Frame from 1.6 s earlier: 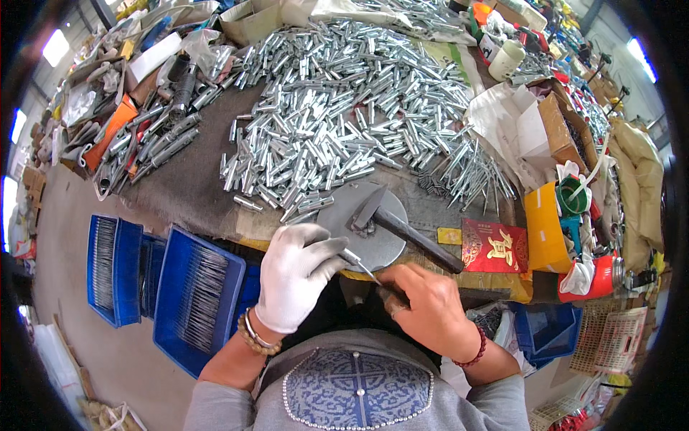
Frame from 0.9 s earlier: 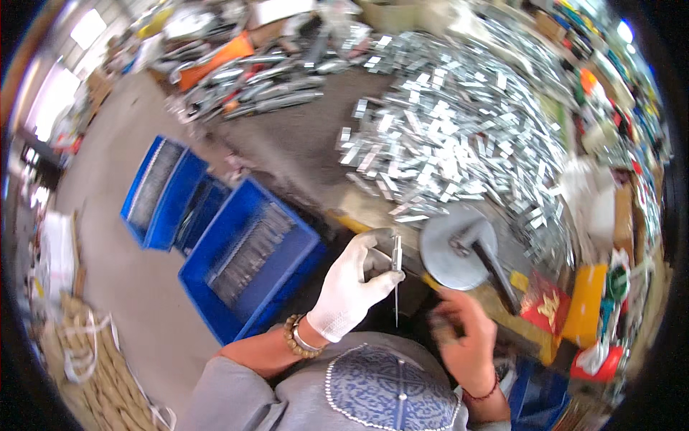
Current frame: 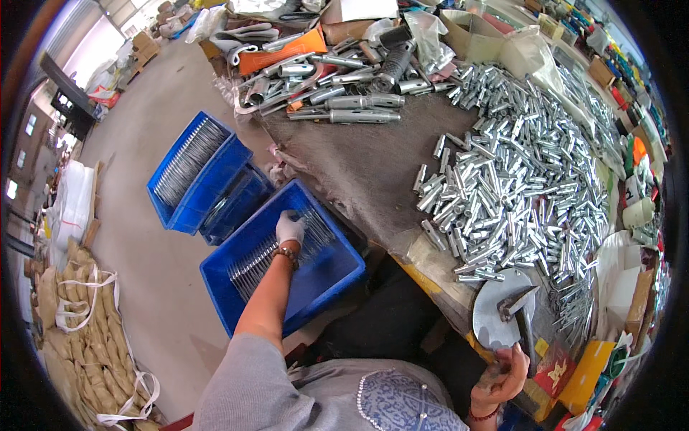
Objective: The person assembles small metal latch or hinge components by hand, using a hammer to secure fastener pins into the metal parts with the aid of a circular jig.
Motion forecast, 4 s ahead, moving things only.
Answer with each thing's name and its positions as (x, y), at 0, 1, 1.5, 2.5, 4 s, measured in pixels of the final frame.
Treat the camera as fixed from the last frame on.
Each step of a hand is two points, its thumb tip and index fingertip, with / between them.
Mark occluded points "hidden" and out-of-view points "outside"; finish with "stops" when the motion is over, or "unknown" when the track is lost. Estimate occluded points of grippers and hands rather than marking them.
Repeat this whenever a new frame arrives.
silver latch cylinder: hidden (468, 261) (472, 316) (473, 313) (467, 317)
thin metal rod: hidden hidden (548, 314) (493, 329) (487, 329)
left hand: (304, 219)/(294, 214) (464, 270)/(471, 260) (469, 322)/(472, 314) (464, 318)/(474, 311) (457, 318)/(464, 314)
right hand: (492, 371)/(518, 344) (499, 370)/(518, 358) (547, 328)/(550, 327) (499, 352)/(507, 338) (545, 311)/(550, 303)

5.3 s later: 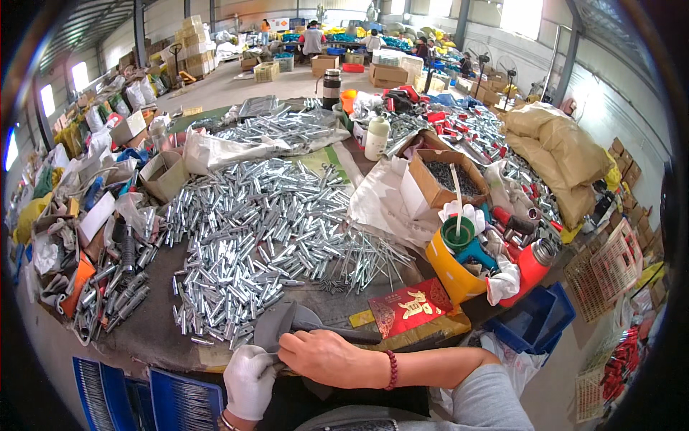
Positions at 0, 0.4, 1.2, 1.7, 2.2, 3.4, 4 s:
hammer with dark handle: (328, 330) (328, 330) (328, 330) (328, 330) (319, 319) (313, 347) (309, 323)
silver latch cylinder: (270, 356) (274, 357) (275, 355) (280, 361) (287, 356) stops
right hand: (295, 364)/(296, 358) (297, 362)/(291, 353) (294, 363)/(292, 357) (306, 366)/(291, 359) (348, 332)/(321, 309) (346, 360)/(309, 345) (340, 334)/(306, 318)

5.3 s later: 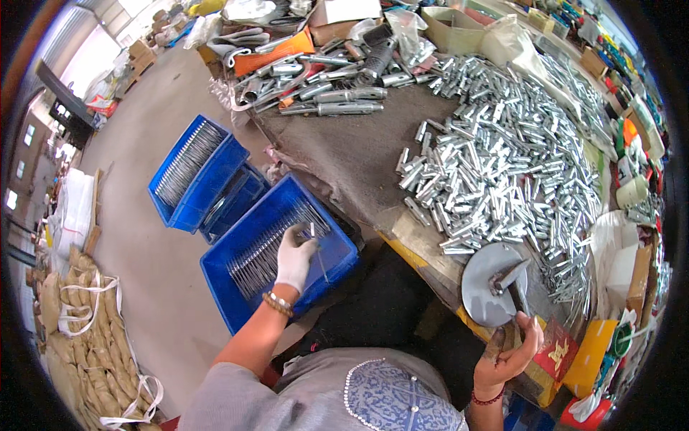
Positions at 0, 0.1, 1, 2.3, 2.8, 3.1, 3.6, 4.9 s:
silver latch cylinder: (312, 231) (296, 231) hidden hidden hidden hidden hidden hidden
thin metal rod: (321, 264) (302, 250) hidden hidden hidden hidden hidden hidden
silver latch cylinder: hidden hidden hidden (457, 247) (467, 285) (465, 288) (466, 285) (458, 293)
thin metal rod: hidden hidden hidden hidden (513, 302) (479, 305) (490, 301) (484, 307)
left hand: (315, 240)/(306, 224) (298, 235)/(290, 223) (305, 185)/(303, 183) (457, 255)/(468, 212) (464, 292)/(468, 283) (459, 295)/(464, 286) (457, 290)/(465, 278) (448, 294)/(457, 286)
right hand: (503, 332)/(533, 318) (497, 333)/(533, 320) (481, 331)/(514, 314) (547, 298)/(546, 299) (510, 317)/(526, 297) (484, 330)/(491, 310) (498, 325)/(500, 316) (525, 306)/(531, 293)

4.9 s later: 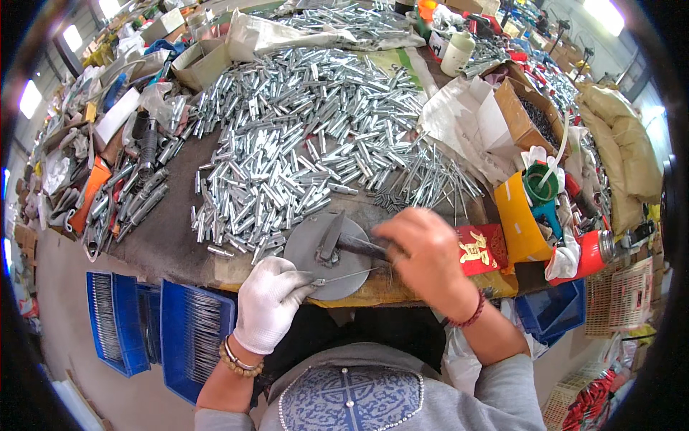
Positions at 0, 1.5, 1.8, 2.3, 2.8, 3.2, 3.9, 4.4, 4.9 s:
hammer with dark handle: (358, 247) (358, 247) (358, 247) (358, 247) (360, 255) (348, 271) (361, 249) stops
silver latch cylinder: (315, 282) (311, 275) (307, 279) (317, 279) (323, 277) (315, 278) (321, 277) (300, 287) (204, 313)
thin metal rod: (351, 275) hidden hidden hidden (355, 274) (349, 286) (340, 306) (319, 321) (219, 322)
left hand: (308, 289)/(307, 278) (312, 286)/(310, 278) (307, 290)/(305, 282) (314, 285)/(313, 275) (314, 285)/(312, 275) (313, 286)/(314, 275) (304, 297)/(302, 278) (305, 306)/(282, 271) (210, 316)/(199, 310)
right hand: (391, 245)/(381, 233) (334, 296)/(326, 276) (331, 298)/(326, 282) (343, 288)/(335, 281) (400, 282)/(374, 247) (393, 289)/(359, 265) (354, 330)/(347, 310) (346, 344)/(325, 318) (382, 281)/(386, 246)

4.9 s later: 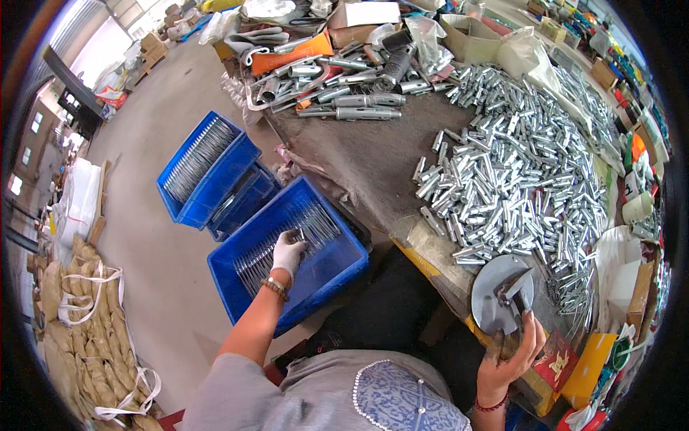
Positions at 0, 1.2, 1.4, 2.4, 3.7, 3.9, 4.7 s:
silver latch cylinder: hidden hidden (439, 236) (465, 297) (466, 303) stops
thin metal rod: hidden hidden hidden (534, 314) (481, 314) (480, 314) hidden
left hand: (305, 241)/(297, 228) (443, 250)/(444, 236) (445, 242)/(443, 230) (459, 306)/(459, 296) (458, 306)/(466, 299) (456, 306)/(465, 299) (456, 308)/(460, 301)
right hand: (500, 336)/(530, 315) (485, 348)/(509, 324) (496, 354)/(519, 333) (540, 327)/(544, 321) (487, 336)/(496, 322) (487, 333)/(492, 320) (537, 286)/(544, 284)

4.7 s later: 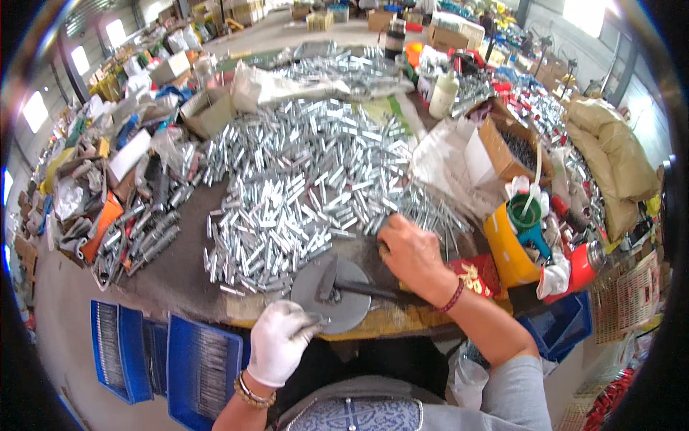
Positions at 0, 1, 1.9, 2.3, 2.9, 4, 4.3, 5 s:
hammer with dark handle: (363, 288) (363, 288) (363, 288) (363, 288) (361, 291) (361, 306) (354, 290) (369, 288)
thin metal rod: hidden hidden hidden hidden (352, 311) (349, 314) (350, 315) (335, 351)
left hand: (317, 327)/(312, 320) (320, 325)/(311, 321) (315, 323)/(312, 315) (313, 324)/(311, 314) (317, 324)/(315, 315) (318, 324)/(317, 314) (317, 326)/(316, 316) (316, 339)/(298, 311)
right hand: (384, 249)/(388, 242) (390, 256)/(385, 244) (328, 327)/(309, 308) (332, 332)/(306, 308) (393, 311)/(372, 276) (396, 324)/(368, 304) (386, 307)/(365, 289) (347, 373)/(340, 356)

